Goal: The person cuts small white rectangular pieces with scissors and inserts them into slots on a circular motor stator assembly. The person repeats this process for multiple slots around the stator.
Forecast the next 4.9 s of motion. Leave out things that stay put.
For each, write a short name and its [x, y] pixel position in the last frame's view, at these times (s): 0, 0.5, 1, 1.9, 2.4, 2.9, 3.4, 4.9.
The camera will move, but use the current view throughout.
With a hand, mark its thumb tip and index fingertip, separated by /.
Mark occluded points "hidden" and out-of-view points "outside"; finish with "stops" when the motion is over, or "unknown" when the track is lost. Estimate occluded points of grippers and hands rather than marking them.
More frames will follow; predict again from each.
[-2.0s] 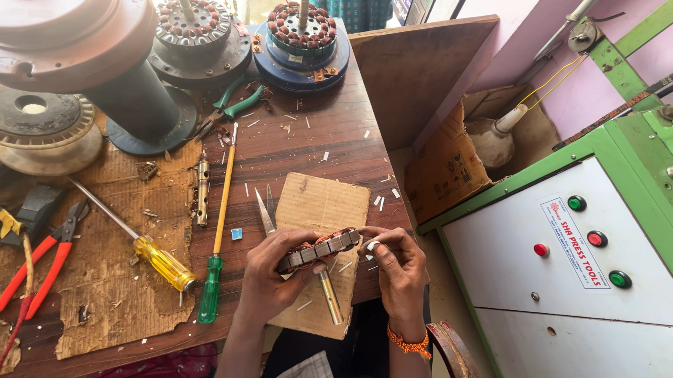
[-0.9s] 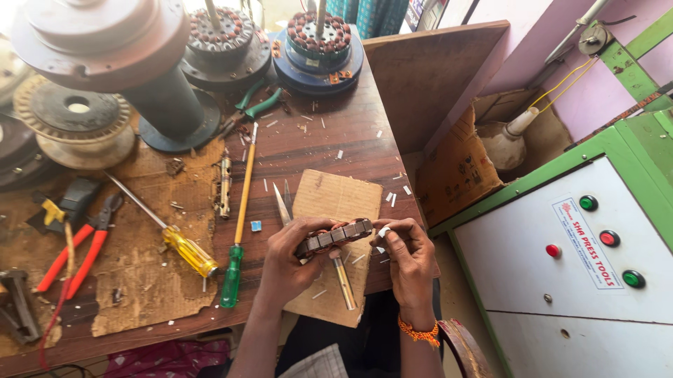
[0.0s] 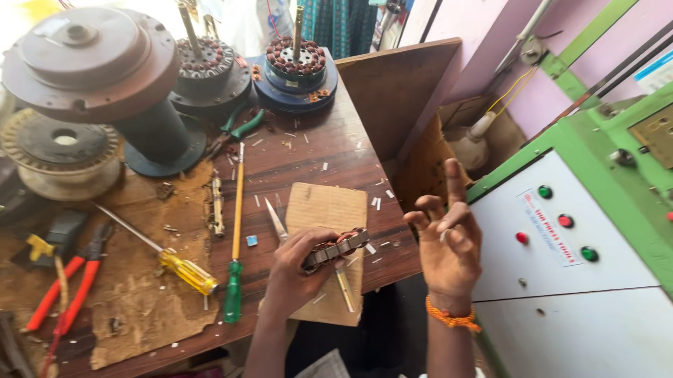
round motor stator with copper windings and shaft: [335, 250] [344, 255] [338, 253] [321, 251] [318, 246] [328, 236] [333, 234] [328, 229]
small white insulation paper piece: [445, 235] [455, 272] [451, 283] [396, 289] [449, 326] [438, 251] [414, 240] [333, 257]
left hand: [341, 261]/[333, 233] [354, 267]/[344, 239] [341, 265]/[335, 238] [323, 261]/[316, 237] [322, 257]/[314, 234] [333, 249]/[323, 223] [333, 250]/[321, 214] [327, 251]/[328, 211]
right hand: [450, 234]/[442, 230] [463, 274]/[455, 276] [454, 285]/[447, 280] [409, 284]/[401, 282] [452, 315]/[440, 315] [449, 253]/[438, 260] [424, 250]/[427, 250] [333, 256]/[339, 254]

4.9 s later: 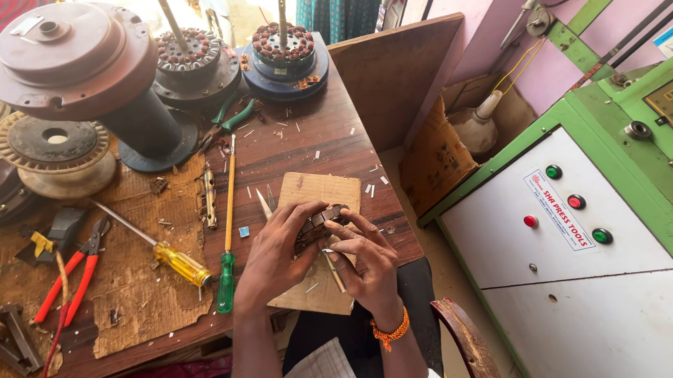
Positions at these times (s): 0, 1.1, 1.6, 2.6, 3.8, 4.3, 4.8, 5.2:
round motor stator with copper windings and shaft: [322, 223] [328, 223] [331, 215] [326, 215] [330, 203] [327, 208] [332, 212] [333, 216]
small white insulation paper piece: [328, 251] [329, 246] [333, 235] [330, 231] [356, 233] [504, 153] [374, 219] [349, 216]
left hand: [322, 244]/[321, 204] [330, 236]/[326, 183] [332, 226]/[337, 195] [325, 227]/[326, 189] [332, 208]/[332, 182] [328, 218]/[326, 183] [331, 223]/[332, 191] [339, 228]/[337, 197]
right hand: [328, 250]/[334, 248] [332, 246]/[338, 243] [335, 238]/[339, 236] [332, 233]/[338, 231] [359, 231]/[363, 228] [504, 209]/[497, 195] [378, 216]/[386, 215] [353, 213]/[357, 213]

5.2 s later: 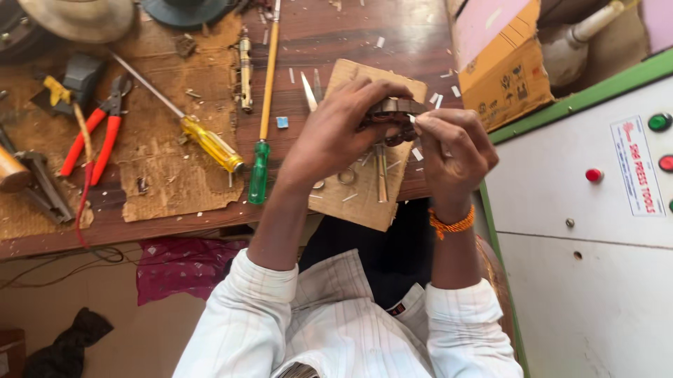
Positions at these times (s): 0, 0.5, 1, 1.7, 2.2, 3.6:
small white insulation paper piece: [412, 120] [420, 113] [406, 119] [400, 108] [394, 112] [410, 123]
left hand: [395, 131]/[403, 93] [405, 125]/[412, 87] [398, 131]/[403, 97] [390, 113]/[406, 87] [389, 117]/[393, 91] [396, 125]/[394, 120]
right hand: [417, 117]/[425, 117] [428, 114]/[434, 108] [420, 130]/[421, 115] [414, 113]/[413, 102] [407, 121]/[407, 108] [429, 130]/[426, 120]

